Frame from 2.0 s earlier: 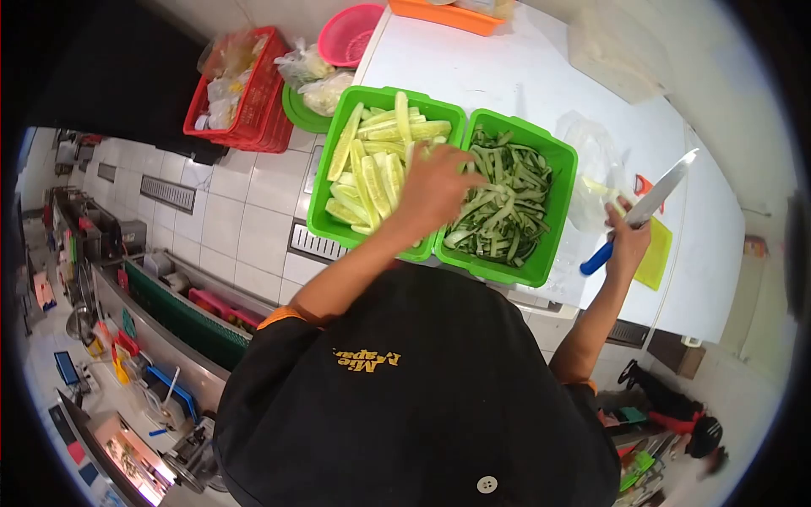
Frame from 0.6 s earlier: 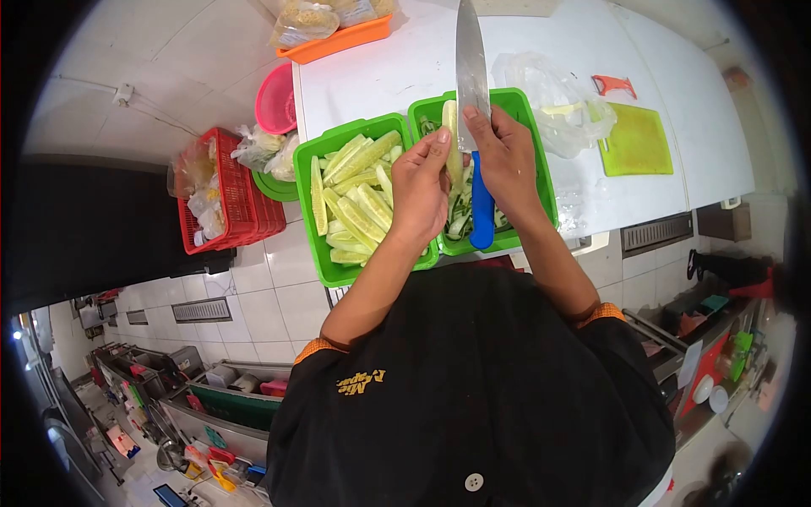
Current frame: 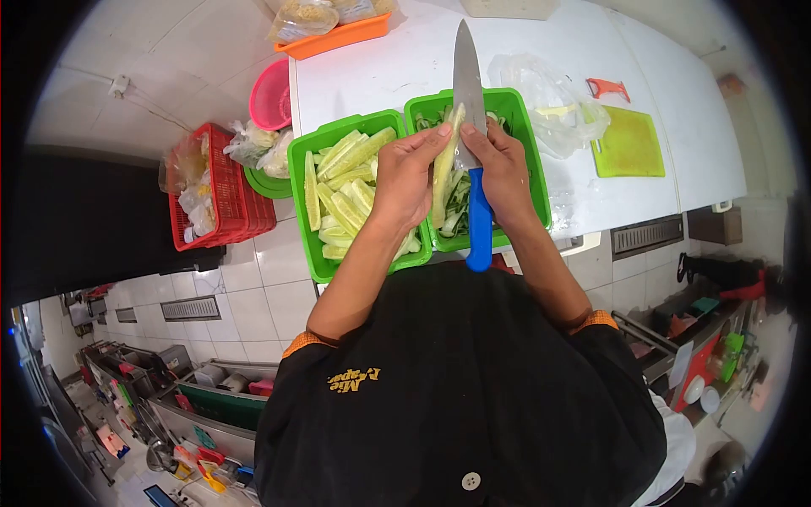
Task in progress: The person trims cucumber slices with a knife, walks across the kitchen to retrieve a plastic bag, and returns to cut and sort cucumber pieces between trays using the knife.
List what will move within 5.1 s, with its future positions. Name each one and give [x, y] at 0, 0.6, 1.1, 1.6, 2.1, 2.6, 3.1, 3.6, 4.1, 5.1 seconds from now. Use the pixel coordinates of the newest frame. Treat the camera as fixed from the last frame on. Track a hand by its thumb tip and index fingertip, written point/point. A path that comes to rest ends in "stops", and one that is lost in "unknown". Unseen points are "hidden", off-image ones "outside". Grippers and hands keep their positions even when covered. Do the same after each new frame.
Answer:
blue-handled knife: [473, 146] [501, 136] [479, 154] [510, 134] [487, 149] [492, 145] [474, 156] [455, 166] [444, 178] [513, 134]
peeled cucumber slice: [445, 162] [464, 139] [452, 152] [481, 135] [479, 135] [480, 134] [478, 131] [465, 117] [460, 99] [459, 116]
left hand: [444, 129]/[460, 131] [448, 134]/[472, 121] [457, 146]/[465, 139] [444, 145]/[478, 119] [459, 147]/[475, 123] [419, 116]/[477, 119] [395, 108]/[477, 112] [381, 104]/[467, 102] [373, 81]/[456, 85] [441, 139]/[444, 113]
right hand: [468, 126]/[453, 133] [500, 112]/[483, 117] [475, 142]/[460, 144] [512, 120]/[498, 128] [489, 128]/[472, 134] [493, 129]/[478, 135] [472, 141]/[458, 136] [455, 153]/[439, 144] [443, 175]/[424, 159] [515, 118]/[489, 121]

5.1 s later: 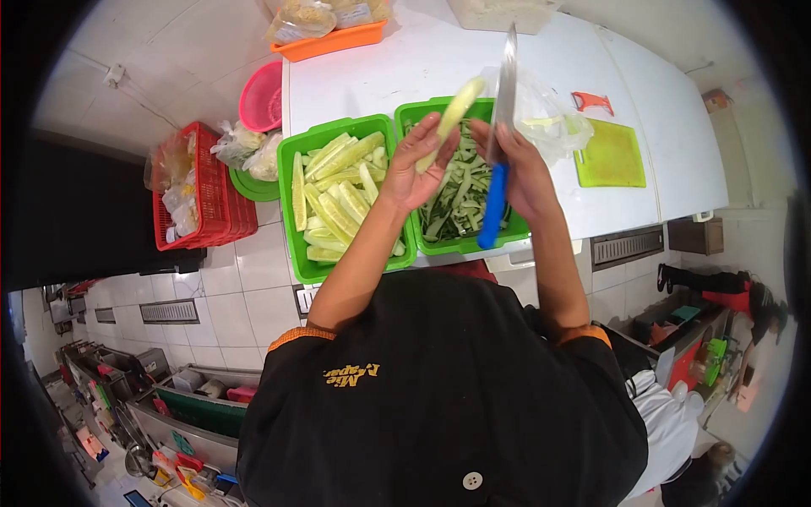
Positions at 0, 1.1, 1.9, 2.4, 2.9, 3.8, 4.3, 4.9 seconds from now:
blue-handled knife: [501, 139] [558, 125] [472, 128] [466, 127] [460, 142] [454, 150] [474, 121] [472, 126]
peeled cucumber slice: hidden hidden [443, 156] [440, 152] [434, 150] [431, 150] [454, 120] [438, 123]
left hand: [432, 142]/[435, 117] [363, 155]/[355, 140] [437, 128]/[451, 124] [437, 124]/[451, 121] [437, 118]/[450, 117] [447, 112]/[456, 119] [435, 116]/[456, 109] [418, 118]/[443, 123]
right hand: [504, 124]/[478, 126] [551, 131]/[536, 129] [469, 116]/[466, 137] [461, 116]/[460, 128] [456, 130]/[449, 132] [456, 134]/[442, 137] [472, 110]/[461, 116] [471, 109]/[457, 124]

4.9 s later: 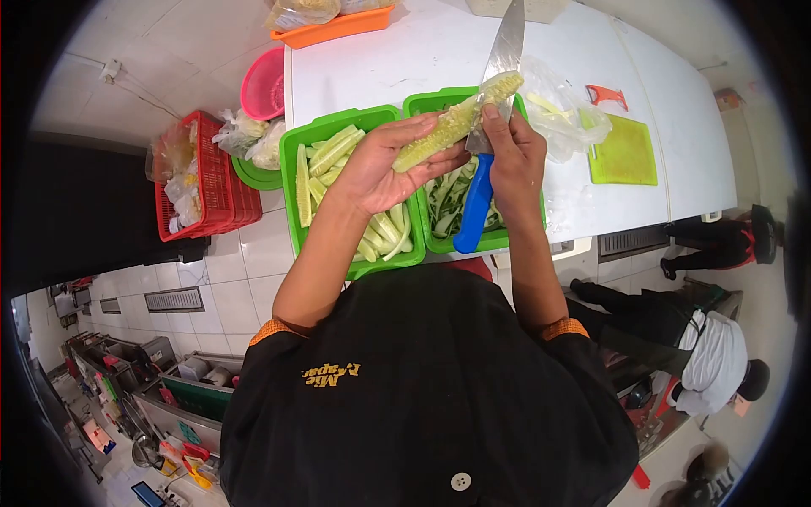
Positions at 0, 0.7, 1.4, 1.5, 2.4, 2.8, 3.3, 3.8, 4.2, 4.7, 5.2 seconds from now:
blue-handled knife: [489, 127] [445, 139] [439, 160] [441, 160] [506, 172] [544, 98] [603, 77] [482, 164] [492, 146] [470, 129] [471, 141]
peeled cucumber slice: [454, 124] [440, 115] [468, 91] [473, 86] [427, 124] [507, 124] hidden hidden hidden hidden hidden
peeled cucumber slice: hidden hidden hidden hidden hidden hidden hidden hidden [364, 131] [443, 169] [437, 171]
left hand: [432, 119]/[458, 124] [410, 90]/[449, 92] [370, 71]/[473, 82] [371, 64]/[477, 78] [426, 118]/[439, 103] [500, 157]/[507, 162] [517, 191]/[523, 163] [351, 148]/[335, 141] [375, 117]/[376, 117] [437, 127]/[458, 127] [447, 128]/[462, 132]
right hand: [488, 109]/[473, 123] [446, 124]/[433, 115] [439, 156]/[425, 134] [435, 163]/[424, 145] [504, 166]/[499, 183] [505, 97]/[523, 93] [580, 81]/[589, 78] [486, 160]/[493, 169] [487, 143]/[482, 165] [468, 112]/[460, 137] [467, 127]/[457, 139]

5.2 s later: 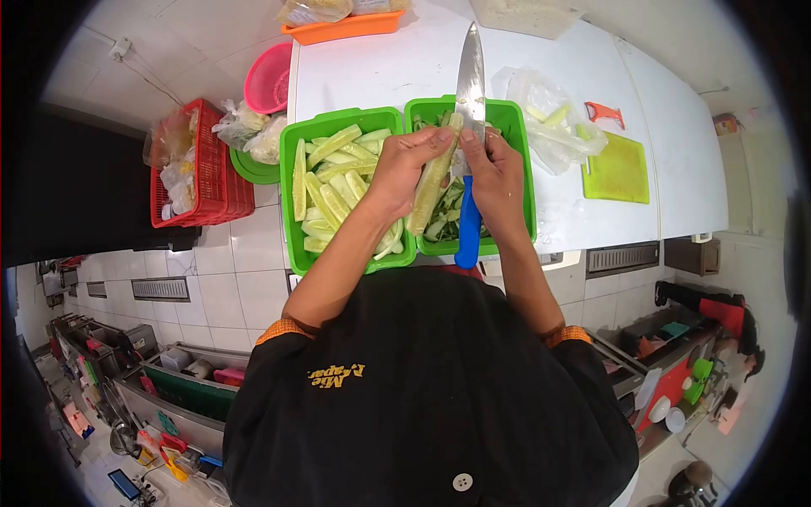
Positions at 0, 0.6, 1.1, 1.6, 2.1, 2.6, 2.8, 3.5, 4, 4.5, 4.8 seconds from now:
blue-handled knife: [470, 146] [513, 144] [489, 139] [512, 134] [460, 150] [462, 190] [500, 204] [551, 119] [584, 116] [504, 157] [492, 138]
peeled cucumber slice: [435, 172] [470, 151] [467, 134] [480, 138] [477, 110] [468, 91] [425, 100] [513, 147] hidden hidden hidden
peeled cucumber slice: hidden hidden hidden hidden hidden hidden hidden hidden hidden [363, 119] [454, 163]
left hand: [447, 131]/[462, 137] [453, 150]/[480, 133] [446, 137]/[470, 121] [457, 137]/[484, 123] [385, 95]/[473, 100] [410, 82]/[464, 83] [414, 106]/[417, 86] [491, 175]/[495, 161] [362, 140]/[355, 133] [378, 119]/[366, 103] [452, 140]/[463, 134]
right hand: [467, 132]/[457, 143] [521, 128]/[508, 121] [490, 127]/[478, 133] [515, 125]/[499, 126] [457, 149]/[449, 130] [461, 200]/[456, 186] [495, 207]/[499, 205] [558, 101]/[541, 98] [585, 112]/[587, 101] [497, 154]/[486, 160] [492, 131]/[481, 146]

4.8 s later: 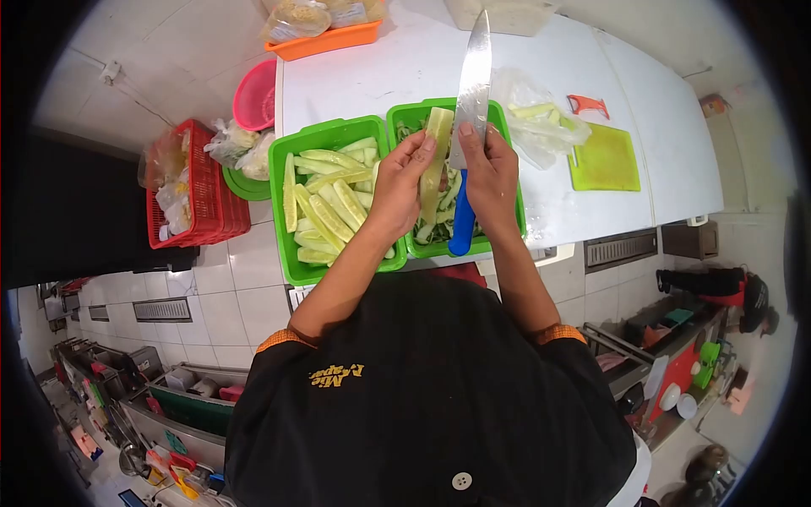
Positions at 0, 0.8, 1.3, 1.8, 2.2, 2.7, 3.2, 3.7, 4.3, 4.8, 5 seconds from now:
blue-handled knife: [468, 134] [453, 144] [444, 154] [471, 137] [456, 144] [444, 149] [432, 163] [447, 152] [451, 147] [435, 155] [426, 159]
peeled cucumber slice: [433, 162] [426, 159] [414, 163] [437, 130] [430, 132] [430, 123] [426, 122] [443, 126] [439, 131] [441, 117] [439, 111]
left hand: [429, 140]/[440, 134] [424, 132]/[437, 129] [425, 129]/[433, 128] [410, 130]/[441, 113] [416, 129]/[437, 110] [388, 103]/[433, 106] [351, 84]/[439, 89] [357, 100]/[443, 92] [353, 103]/[439, 97] [351, 93]/[435, 86] [350, 93]/[433, 83]
right hand: [466, 128]/[459, 144] [445, 137]/[438, 137] [437, 146]/[425, 147] [471, 120]/[455, 122] [450, 134]/[439, 131] [434, 141]/[425, 140] [424, 154]/[413, 152] [444, 132]/[430, 137] [451, 124]/[436, 129] [430, 139]/[422, 145] [421, 147]/[411, 156]

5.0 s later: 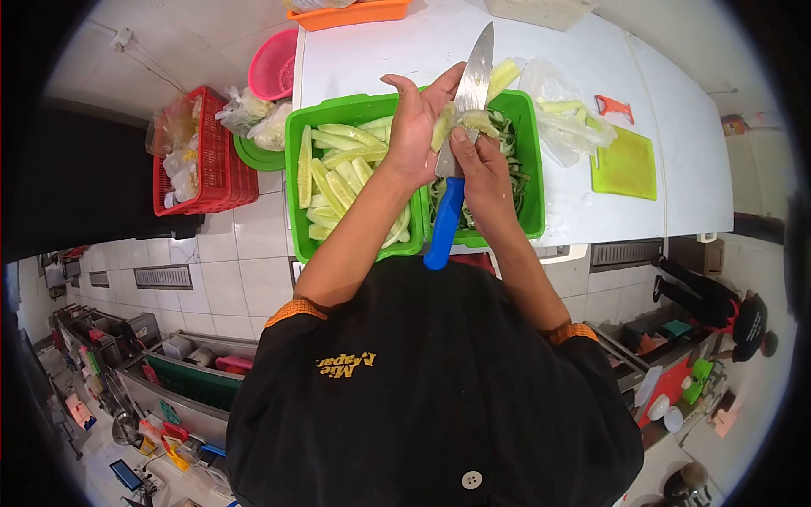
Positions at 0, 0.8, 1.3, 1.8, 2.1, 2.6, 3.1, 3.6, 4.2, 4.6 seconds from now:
blue-handled knife: [459, 147] [527, 152] [529, 144] [620, 89] [611, 111] [546, 156] [487, 140] [489, 129] [517, 135] [501, 166]
peeled cucumber slice: [478, 99] [444, 73] [479, 109] [584, 103] hidden hidden hidden hidden hidden hidden
peeled cucumber slice: hidden hidden hidden hidden hidden hidden [452, 163] [450, 163] [476, 154] [465, 161]
left hand: [386, 69]/[472, 68] [419, 57]/[443, 51] [483, 126]/[492, 116] [489, 209]/[491, 201] [389, 134]/[388, 127] [341, 147]/[341, 128] [453, 144]/[464, 149] [442, 131]/[463, 143] [484, 123]/[493, 136] [480, 135]/[484, 144]
right hand: [456, 134]/[443, 142] [523, 159]/[509, 153] [528, 132]/[511, 132] [624, 74]/[609, 71] [612, 94]/[603, 91] [545, 147]/[529, 149] [484, 131]/[475, 131] [484, 120]/[476, 122] [513, 122]/[496, 122] [501, 156]/[481, 149]

